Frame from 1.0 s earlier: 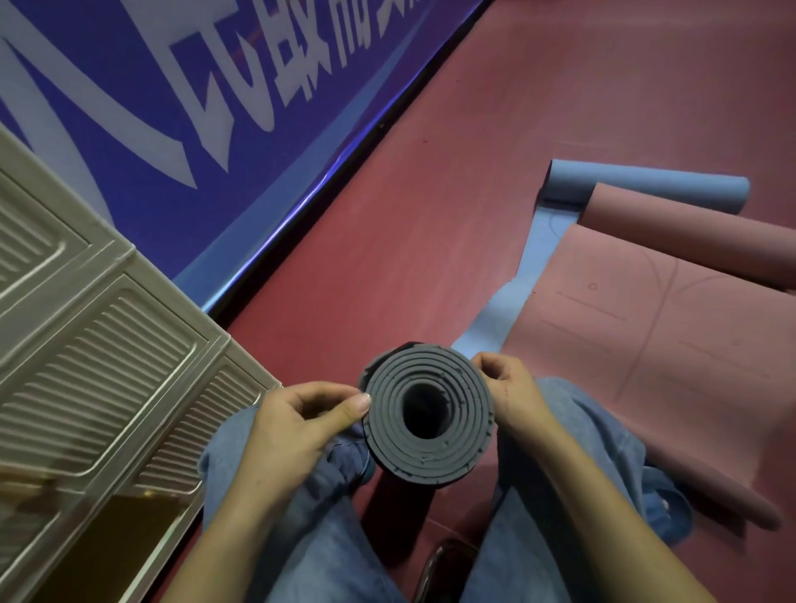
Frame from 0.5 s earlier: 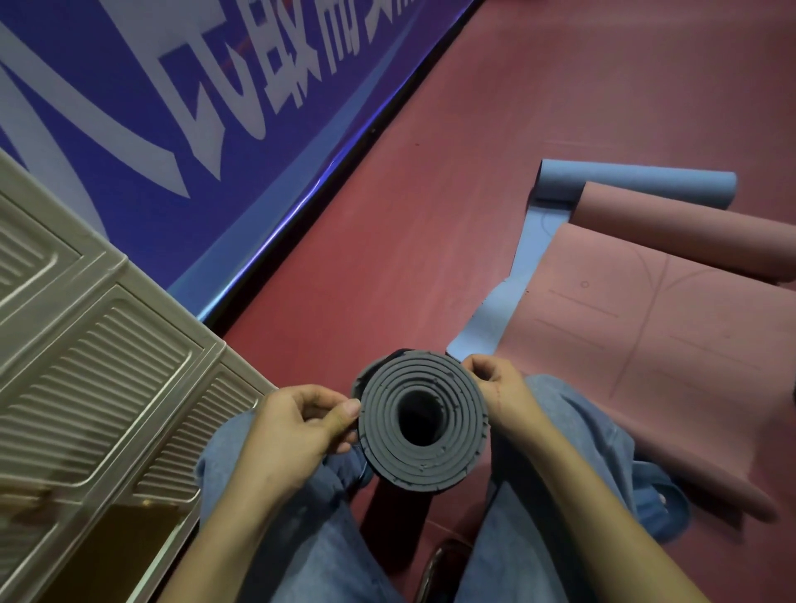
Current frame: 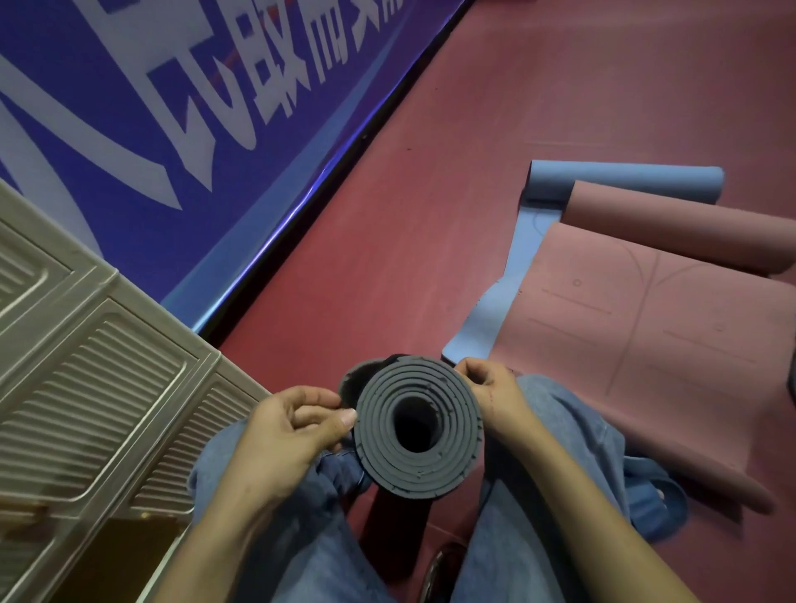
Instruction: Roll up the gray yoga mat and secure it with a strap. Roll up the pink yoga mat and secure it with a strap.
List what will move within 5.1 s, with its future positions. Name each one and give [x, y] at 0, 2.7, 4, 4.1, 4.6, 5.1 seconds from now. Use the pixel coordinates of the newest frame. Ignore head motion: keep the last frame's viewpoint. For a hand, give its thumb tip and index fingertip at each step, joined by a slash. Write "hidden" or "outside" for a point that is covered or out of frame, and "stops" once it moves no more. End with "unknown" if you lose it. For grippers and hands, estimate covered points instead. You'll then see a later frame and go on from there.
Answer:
gray rolled yoga mat: [415, 428] [399, 303] [272, 434] stops
left hand: [353, 416]/[339, 401] [367, 384]/[332, 289] [311, 443]/[318, 446] [354, 384]/[361, 387] [487, 429]/[480, 422] [490, 404]/[476, 402]
right hand: [442, 374]/[457, 394] [464, 431]/[483, 403] [469, 431]/[476, 431] [485, 434]/[495, 430] [564, 402]/[585, 409] [523, 364]/[549, 377]

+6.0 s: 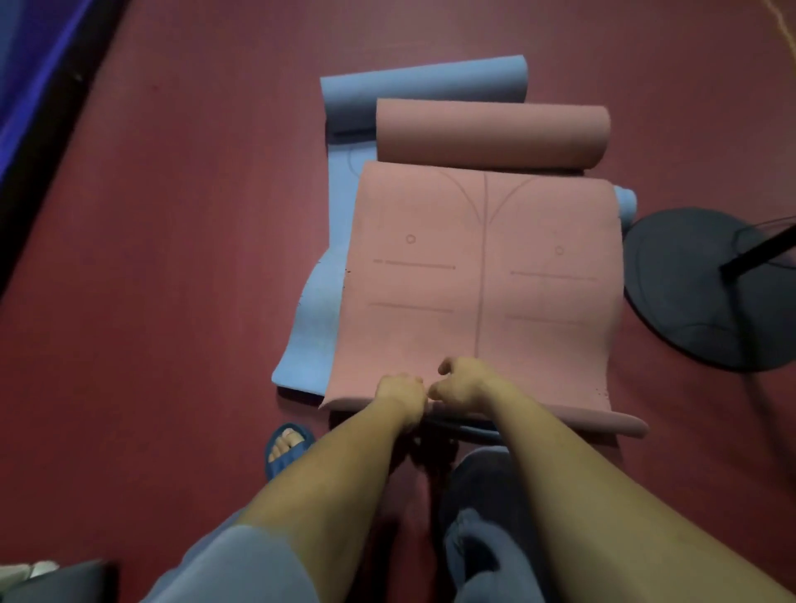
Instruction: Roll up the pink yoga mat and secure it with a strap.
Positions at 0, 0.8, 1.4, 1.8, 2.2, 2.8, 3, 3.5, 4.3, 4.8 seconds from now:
pink yoga mat: [483, 267] hidden outside outside outside outside outside outside outside outside

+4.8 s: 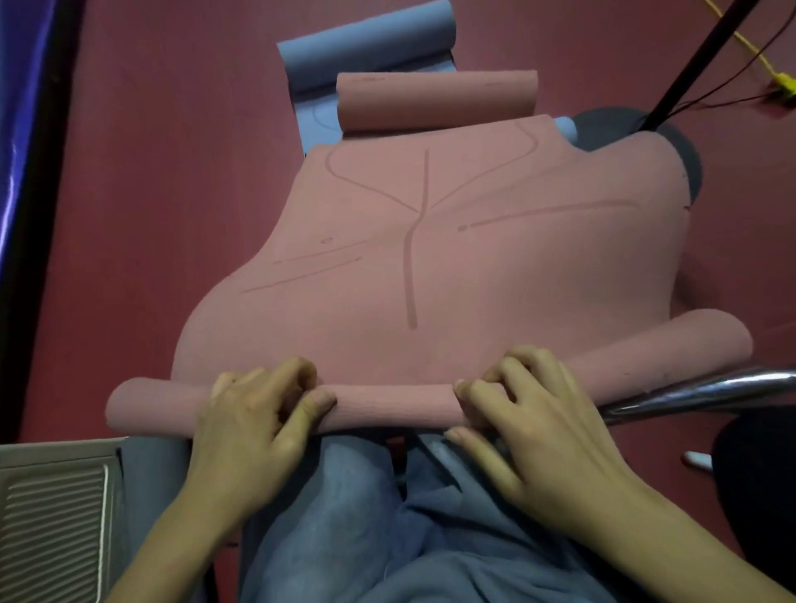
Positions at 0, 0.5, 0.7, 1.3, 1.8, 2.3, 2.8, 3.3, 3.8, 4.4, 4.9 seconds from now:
pink yoga mat: [417, 274] [419, 269] [418, 268] [424, 252] [423, 244] [417, 240] [426, 230] [422, 257] [412, 318] [397, 308] [400, 292]
left hand: [324, 391]/[304, 401] [325, 369]/[312, 384] [347, 395]/[313, 372] [349, 330]/[322, 355] [349, 314]/[304, 326] [354, 363]/[318, 312] [350, 350]/[328, 304] [300, 367]/[300, 330] [279, 489]/[282, 447] [351, 485]/[320, 408] [364, 442]/[325, 386]
right hand: [458, 423]/[475, 399] [459, 390]/[464, 362] [454, 365]/[459, 321] [449, 361]/[476, 338] [446, 325]/[459, 304] [437, 310]/[461, 303] [443, 277]/[473, 294] [532, 377]/[516, 320] [543, 441]/[507, 382] [497, 405]/[463, 370] [506, 411]/[474, 366]

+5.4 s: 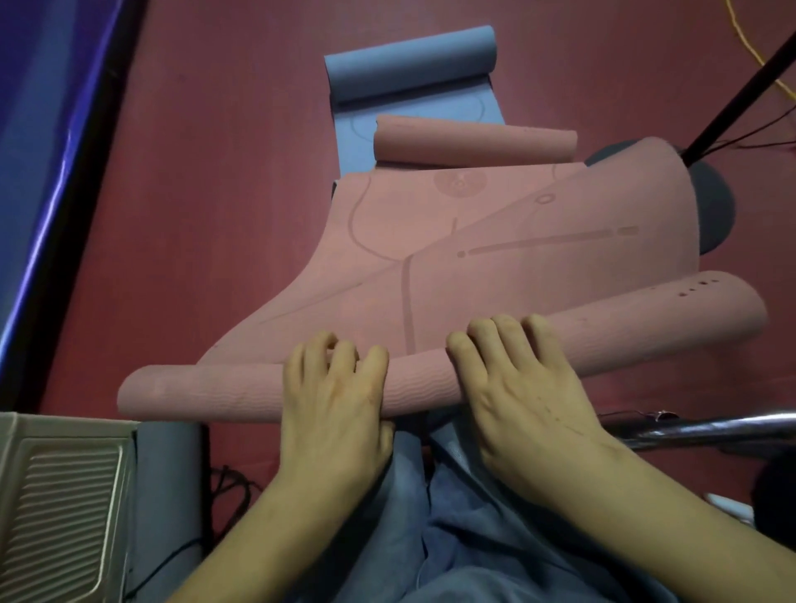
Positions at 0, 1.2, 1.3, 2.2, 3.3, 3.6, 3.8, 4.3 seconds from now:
pink yoga mat: [448, 286] [441, 269] [444, 265] [444, 321] [429, 325] [430, 312] [429, 310] [436, 298]
left hand: [371, 432]/[367, 384] [415, 392]/[392, 312] [419, 391]/[392, 312] [322, 482]/[333, 424] [381, 454]/[382, 369] [404, 429]/[393, 347] [392, 410]/[392, 346] [383, 396]/[382, 321]
right hand: [481, 411]/[475, 352] [463, 364]/[463, 315] [479, 341]/[468, 306] [532, 464]/[498, 383] [528, 441]/[492, 357] [486, 427]/[483, 352] [470, 402]/[463, 333] [493, 403]/[473, 337]

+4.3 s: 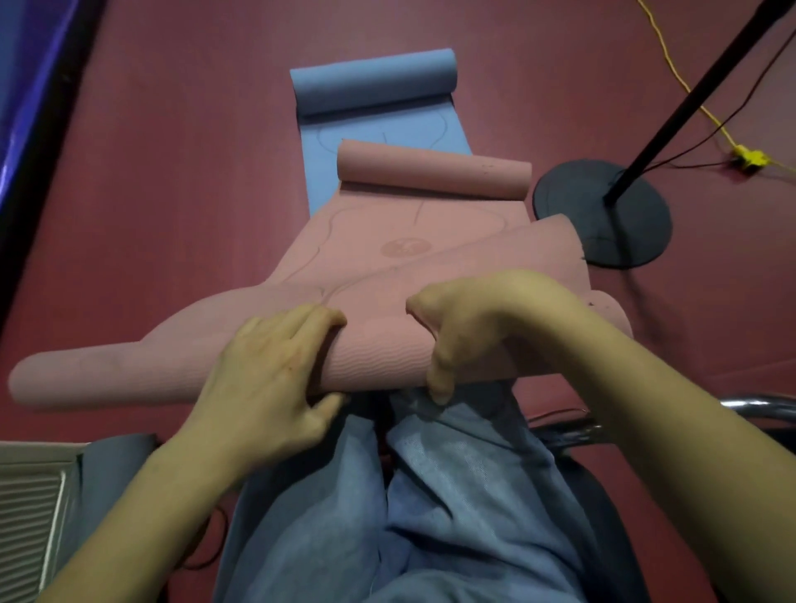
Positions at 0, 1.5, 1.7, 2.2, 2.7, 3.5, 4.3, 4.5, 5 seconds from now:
pink yoga mat: [388, 305] [379, 266] [377, 264] [376, 268] [385, 291] [383, 353] [395, 340] [398, 339] [389, 325]
left hand: [336, 401]/[336, 328] [344, 339]/[335, 276] [349, 353]/[335, 276] [336, 333]/[333, 286] [226, 398]/[221, 312] [217, 516]/[237, 408] [252, 463]/[282, 376] [256, 463]/[283, 374] [279, 424]/[263, 330]
right hand: [441, 404]/[425, 342] [426, 346]/[413, 292] [424, 348]/[411, 296] [399, 351]/[405, 275] [454, 370]/[444, 293] [493, 431]/[466, 363] [488, 432]/[485, 327] [490, 438]/[476, 336] [445, 382]/[441, 314]

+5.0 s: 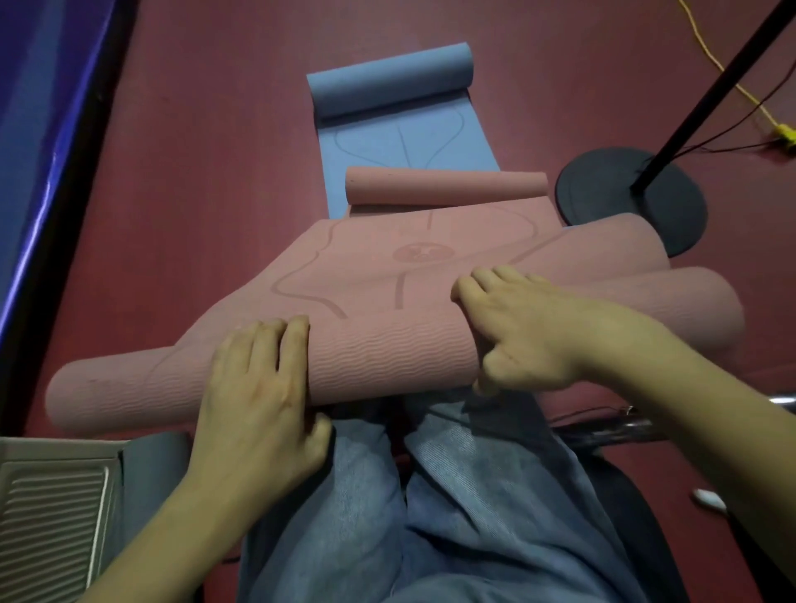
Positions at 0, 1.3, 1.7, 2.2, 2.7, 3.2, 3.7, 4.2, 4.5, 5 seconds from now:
pink yoga mat: [410, 323] [414, 307] [430, 337] [420, 322] [412, 311] [422, 301] [418, 287] [420, 278] [414, 279] [423, 323]
left hand: [305, 422]/[288, 330] [325, 406]/[319, 323] [318, 478]/[323, 389] [318, 449]/[327, 340] [338, 415]/[347, 317] [327, 396]/[348, 305] [328, 362]/[334, 279] [360, 358]/[329, 283] [351, 347]/[335, 269] [321, 425]/[335, 333]
right hand: [469, 380]/[463, 311] [462, 364]/[450, 299] [487, 414]/[484, 358] [483, 423]/[464, 348] [450, 378]/[467, 288] [480, 377]/[486, 275] [467, 348]/[472, 268] [465, 337]/[446, 239] [477, 336]/[450, 252] [494, 414]/[456, 306]

